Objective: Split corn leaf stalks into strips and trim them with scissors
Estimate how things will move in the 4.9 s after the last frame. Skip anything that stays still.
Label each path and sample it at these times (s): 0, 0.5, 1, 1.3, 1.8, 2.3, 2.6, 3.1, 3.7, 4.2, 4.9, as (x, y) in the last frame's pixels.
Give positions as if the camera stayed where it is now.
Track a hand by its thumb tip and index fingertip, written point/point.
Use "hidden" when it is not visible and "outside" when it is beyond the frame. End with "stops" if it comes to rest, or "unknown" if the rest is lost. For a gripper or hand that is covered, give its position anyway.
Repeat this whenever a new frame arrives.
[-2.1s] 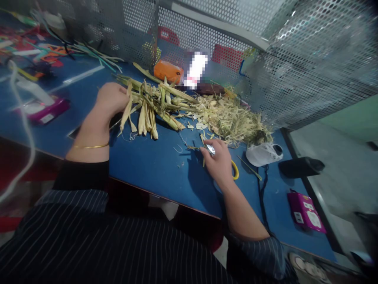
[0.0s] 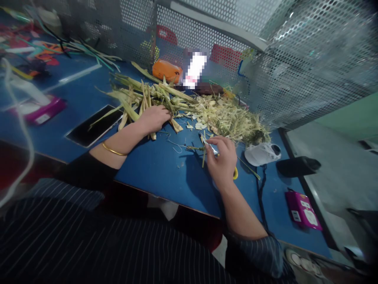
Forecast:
thin pale corn leaf strip: hidden hidden hidden (187, 118) (211, 127) (209, 128) (210, 128) (208, 126) (210, 129) stops
short green corn stalk piece: (173, 122) (148, 102) (147, 100) (147, 100) hidden hidden hidden hidden hidden hidden hidden
left hand: (164, 121)/(170, 122) (145, 112)/(152, 114) (170, 120)/(168, 122) (185, 119)/(186, 121) (210, 130)/(207, 132) (203, 132)/(196, 132) (198, 131)/(194, 132) (202, 123)/(199, 129) (205, 132)/(200, 135) (203, 131)/(198, 133) (201, 128)/(196, 132)
right hand: (209, 145)/(206, 143) (208, 145)/(205, 144) (207, 145)/(205, 144) (215, 143)/(211, 142) (215, 121)/(217, 123) (220, 122)/(224, 127) (226, 121)/(230, 127) (222, 121)/(227, 127) (207, 128)/(208, 131) (228, 121)/(227, 125) (224, 122)/(226, 123)

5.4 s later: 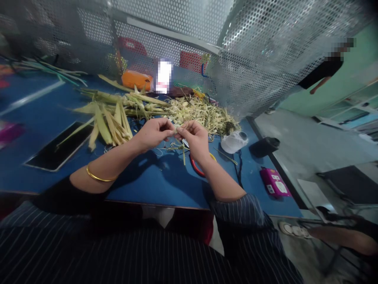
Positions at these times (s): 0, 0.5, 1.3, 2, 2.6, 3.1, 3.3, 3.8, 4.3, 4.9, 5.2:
red and yellow handled scissors: (193, 155) (193, 155) (196, 153) (200, 139) (202, 140) (199, 141) (200, 141) (210, 135) (203, 108) (193, 109) (197, 108)
thin pale corn leaf strip: (176, 130) (177, 130) (168, 119) (174, 117) (182, 121) (178, 119) (179, 120) (177, 117) (175, 111) (176, 115) (169, 110)
left hand: (176, 133)/(174, 133) (177, 131)/(174, 133) (169, 122)/(166, 123) (173, 121)/(171, 121) (182, 123)/(177, 127) (180, 123)/(179, 125) (180, 123)/(179, 126) (178, 117)/(175, 118) (174, 110)/(169, 110) (170, 112)/(166, 108) (163, 106)/(159, 102)
right hand: (178, 127)/(184, 129) (180, 127)/(184, 128) (202, 158)/(203, 151) (197, 150)/(196, 137) (197, 146)/(195, 140) (195, 149)/(194, 141) (195, 148)/(193, 142) (199, 141)/(202, 135) (186, 123)/(195, 111) (179, 119)/(184, 112) (185, 118)/(188, 110)

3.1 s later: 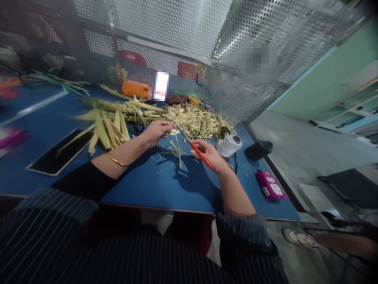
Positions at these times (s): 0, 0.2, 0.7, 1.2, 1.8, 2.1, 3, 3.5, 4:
red and yellow handled scissors: (193, 144) (193, 145) (201, 138) (192, 115) (183, 116) (187, 114) (188, 140) (192, 146) (192, 146)
thin pale corn leaf strip: (174, 125) (175, 126) (173, 123) (170, 117) (171, 121) (165, 116) (166, 118) (170, 126) (169, 120)
left hand: (176, 128)/(175, 130) (176, 129)/(175, 131) (174, 123)/(171, 124) (169, 117)/(164, 116) (166, 118)/(162, 115) (160, 113)/(155, 109) (164, 115)/(161, 112) (168, 120)/(164, 117) (167, 119)/(163, 116)
right hand: (190, 152)/(189, 145) (189, 151)/(189, 146) (194, 145)/(197, 139) (179, 128)/(189, 117) (173, 125)/(178, 118) (179, 124)/(182, 116) (192, 144)/(194, 141) (173, 136)/(177, 139) (198, 127)/(194, 130)

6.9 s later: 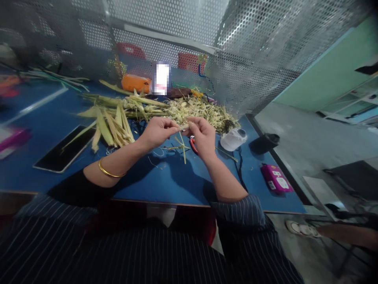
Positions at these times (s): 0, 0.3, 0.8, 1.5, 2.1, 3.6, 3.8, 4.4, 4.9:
red and yellow handled scissors: (195, 141) (195, 141) (195, 141) (195, 141) (195, 141) (190, 132) (188, 133) stops
thin pale corn leaf strip: (183, 127) (182, 126) (185, 128) (186, 127) (184, 130) (166, 109) (169, 110) (169, 113) (168, 116)
left hand: (179, 130)/(179, 132) (180, 129)/(180, 131) (184, 131)/(181, 134) (184, 132)/(181, 135) (184, 132)/(180, 136) (165, 113)/(163, 116) (166, 114)/(165, 117) (166, 117)/(167, 118) (167, 118)/(168, 120)
right hand: (190, 121)/(187, 121) (185, 123)/(185, 127) (191, 118)/(187, 128) (191, 119)/(188, 129) (186, 125)/(188, 131) (188, 143)/(189, 129) (185, 142)/(186, 132) (185, 143)/(185, 132) (183, 141)/(182, 134)

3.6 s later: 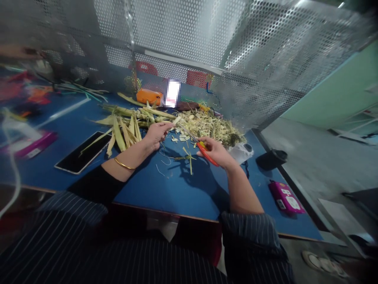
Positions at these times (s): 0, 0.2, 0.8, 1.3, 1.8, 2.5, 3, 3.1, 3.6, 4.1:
thin pale corn leaf strip: (177, 121) (179, 122) (179, 125) (178, 127) (178, 125) (179, 130) (184, 135) (186, 133) stops
left hand: (175, 125)/(173, 127) (176, 126)/(174, 128) (176, 128)/(176, 129) (177, 129)/(177, 131) (176, 125)/(175, 129) (182, 127)/(175, 136) (183, 134)/(180, 140) (184, 135)/(181, 139) (182, 137)/(182, 138) (180, 135)/(182, 134)
right hand: (195, 154)/(197, 141) (192, 153)/(194, 143) (192, 154)/(192, 144) (191, 152)/(190, 145) (202, 147)/(204, 140) (180, 129)/(182, 131) (190, 128)/(190, 131) (192, 126)/(191, 130) (195, 126)/(194, 130) (197, 124)/(196, 128)

